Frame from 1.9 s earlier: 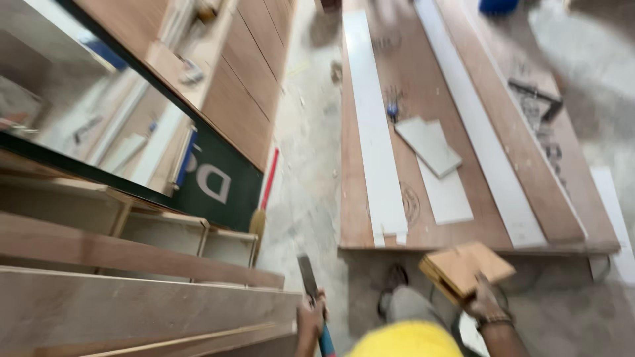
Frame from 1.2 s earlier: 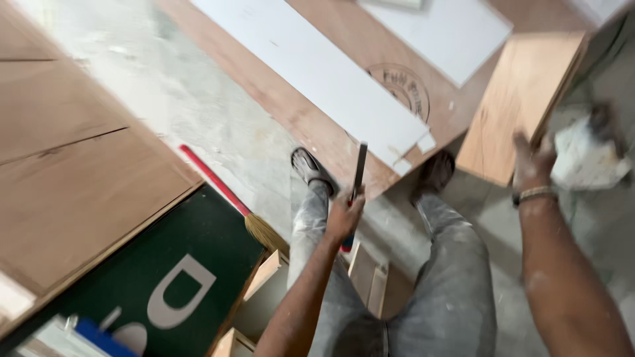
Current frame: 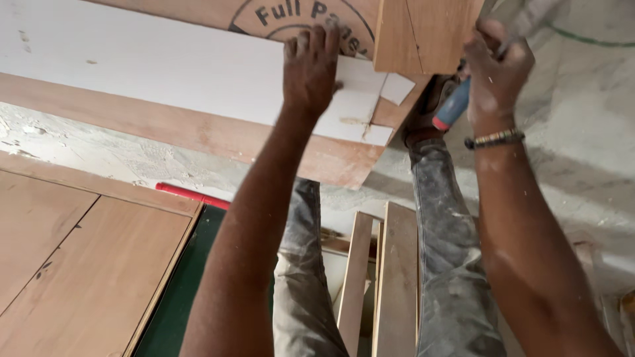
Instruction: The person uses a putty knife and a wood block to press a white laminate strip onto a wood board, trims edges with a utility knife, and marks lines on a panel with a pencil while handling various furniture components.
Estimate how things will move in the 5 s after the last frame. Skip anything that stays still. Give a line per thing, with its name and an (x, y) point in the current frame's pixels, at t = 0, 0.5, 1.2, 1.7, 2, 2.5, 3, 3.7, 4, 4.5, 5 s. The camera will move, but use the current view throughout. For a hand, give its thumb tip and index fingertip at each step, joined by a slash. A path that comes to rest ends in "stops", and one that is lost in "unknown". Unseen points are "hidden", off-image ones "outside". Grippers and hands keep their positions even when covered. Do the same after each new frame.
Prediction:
putty knife with blue and red handle: (491, 60) (453, 89) (499, 35) (511, 7) (545, 62) (510, 70) (522, 52) (477, 77) (471, 81) (479, 75) (470, 79)
rectangular wood block: (425, 30) (425, 30) outside outside outside outside outside (446, 27) (443, 31) (448, 33) (434, 35)
long white laminate strip: (184, 69) (159, 81) (231, 26) outside outside outside outside outside stops
left hand: (348, 84)/(335, 12) (339, 109)/(329, 91) (416, 52)/(400, 31) (407, 9)/outside outside outside (269, 6)/(250, 29) (394, 67)/(371, 50) (400, 68)/(375, 48) (399, 71)/(376, 54) (389, 82)/(352, 55)
right hand: (469, 38)/(479, 39) (427, 75)/(428, 77) outside outside (514, 58)/(515, 60) (488, 49)/(492, 64) (504, 19)/(507, 26) (455, 47)/(464, 54) (456, 56)/(464, 64) (455, 55)/(461, 64) (451, 60)/(461, 70)

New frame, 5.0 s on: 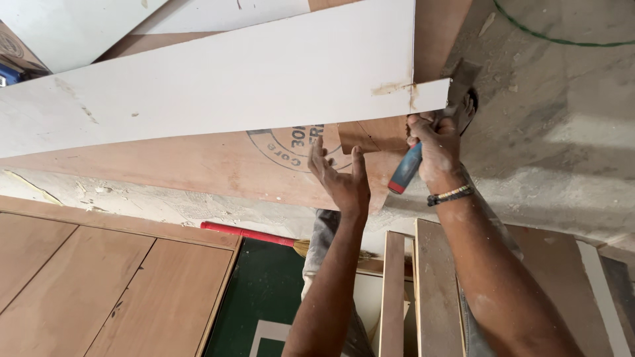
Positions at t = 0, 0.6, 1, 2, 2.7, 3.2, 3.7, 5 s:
putty knife with blue and red handle: (433, 129) (476, 177) (449, 184) (495, 96) (419, 106) (415, 105) (415, 106) (359, 101)
rectangular wood block: (372, 121) (346, 53) stops
long white laminate strip: (198, 85) (198, 85) (198, 85) (198, 85) (120, 123) (115, 122) (119, 124) (161, 73)
left hand: (360, 146)/(324, 132) (400, 99)/(379, 28) (378, 105)/(357, 35) (378, 86)/(365, 11) (374, 89)/(363, 13) (366, 86)/(352, 13) (363, 78)/(347, 1) (320, 184)/(333, 109)
right hand: (413, 117)/(424, 122) (460, 161)/(457, 144) (456, 167)/(423, 164) (469, 85)/(469, 76) (400, 88)/(407, 97) (393, 85)/(403, 93) (390, 84)/(405, 93) (374, 71)/(360, 68)

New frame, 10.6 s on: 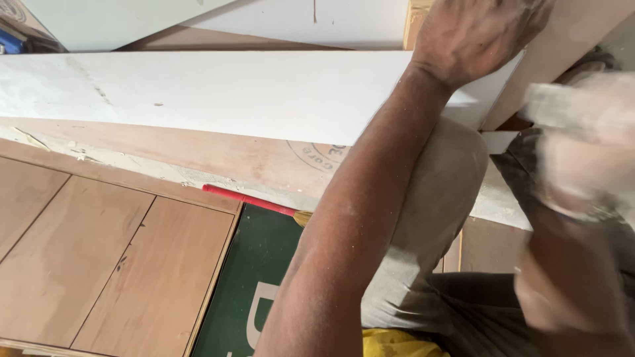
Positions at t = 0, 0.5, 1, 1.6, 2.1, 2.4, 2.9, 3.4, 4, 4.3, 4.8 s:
putty knife with blue and red handle: (566, 107) (514, 194) (472, 264) (444, 178) (451, 192) (444, 190) (429, 193) stops
left hand: (532, 15)/outside (501, 74)/outside (498, 170)/(504, 183) (442, 145)/(453, 150) (451, 159)/(456, 162) (445, 154)/(448, 160) (432, 145)/(435, 148) (433, 143)/(434, 146) (432, 142)/(435, 153) (430, 132)/(432, 146) (434, 141)/(438, 155)
right hand: (595, 104)/(578, 120) outside (471, 248)/(497, 253) (440, 231)/(457, 188) (446, 235)/(460, 185) (440, 228)/(456, 181) (430, 225)/(446, 189) (428, 220)/(444, 186) (427, 217)/(443, 184) (431, 220)/(444, 187) (427, 218)/(443, 182)

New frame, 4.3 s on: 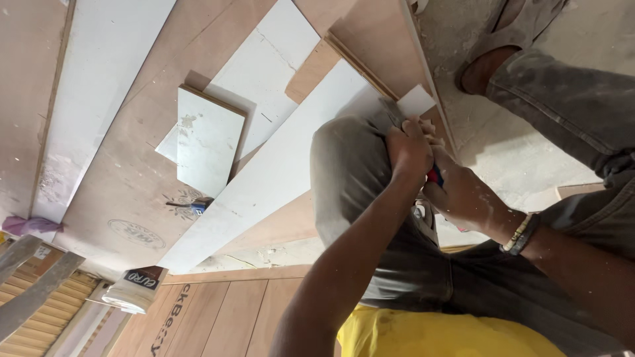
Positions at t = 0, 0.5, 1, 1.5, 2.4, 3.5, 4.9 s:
putty knife with blue and red handle: (427, 165) (427, 165) (426, 165) (422, 165) (419, 165) (415, 152) (419, 161)
left hand: (415, 116)/(427, 124) (414, 120)/(430, 127) (414, 118)/(428, 127) (411, 118)/(422, 124) (415, 122)/(424, 128) (408, 114)/(416, 133) (408, 112)/(414, 132)
right hand: (422, 184)/(425, 151) (421, 185)/(428, 148) (417, 183)/(425, 137) (419, 186)/(422, 153) (417, 186)/(418, 152) (411, 173)/(416, 140) (416, 176)/(419, 134)

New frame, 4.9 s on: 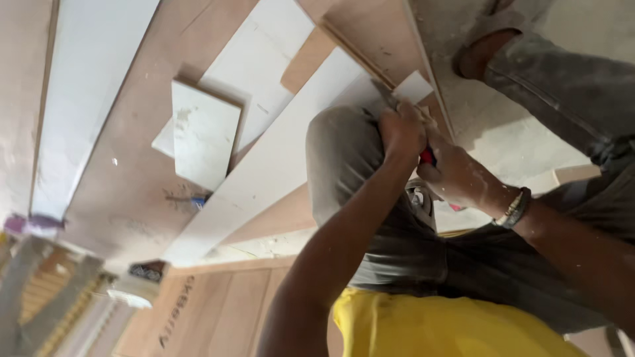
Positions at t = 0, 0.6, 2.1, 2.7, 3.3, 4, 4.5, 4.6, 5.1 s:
putty knife with blue and red handle: (421, 147) (409, 138) (431, 139) (430, 138) (425, 134) (426, 127) (409, 108) (440, 124) (499, 67)
left hand: (408, 98)/(415, 118) (413, 122)/(398, 122) (361, 88)/(311, 32) (363, 86)/(310, 31) (360, 83)/(310, 30) (365, 86)/(311, 31) (366, 81)/(311, 25) (364, 81)/(311, 21) (371, 62)/(372, 60)
right hand: (419, 162)/(421, 120) (410, 156)/(410, 122) (421, 151)/(425, 127) (425, 155)/(433, 134) (415, 139)/(420, 121) (416, 146)/(425, 120) (414, 131)/(416, 121) (423, 133)/(421, 114) (490, 98)/(479, 73)

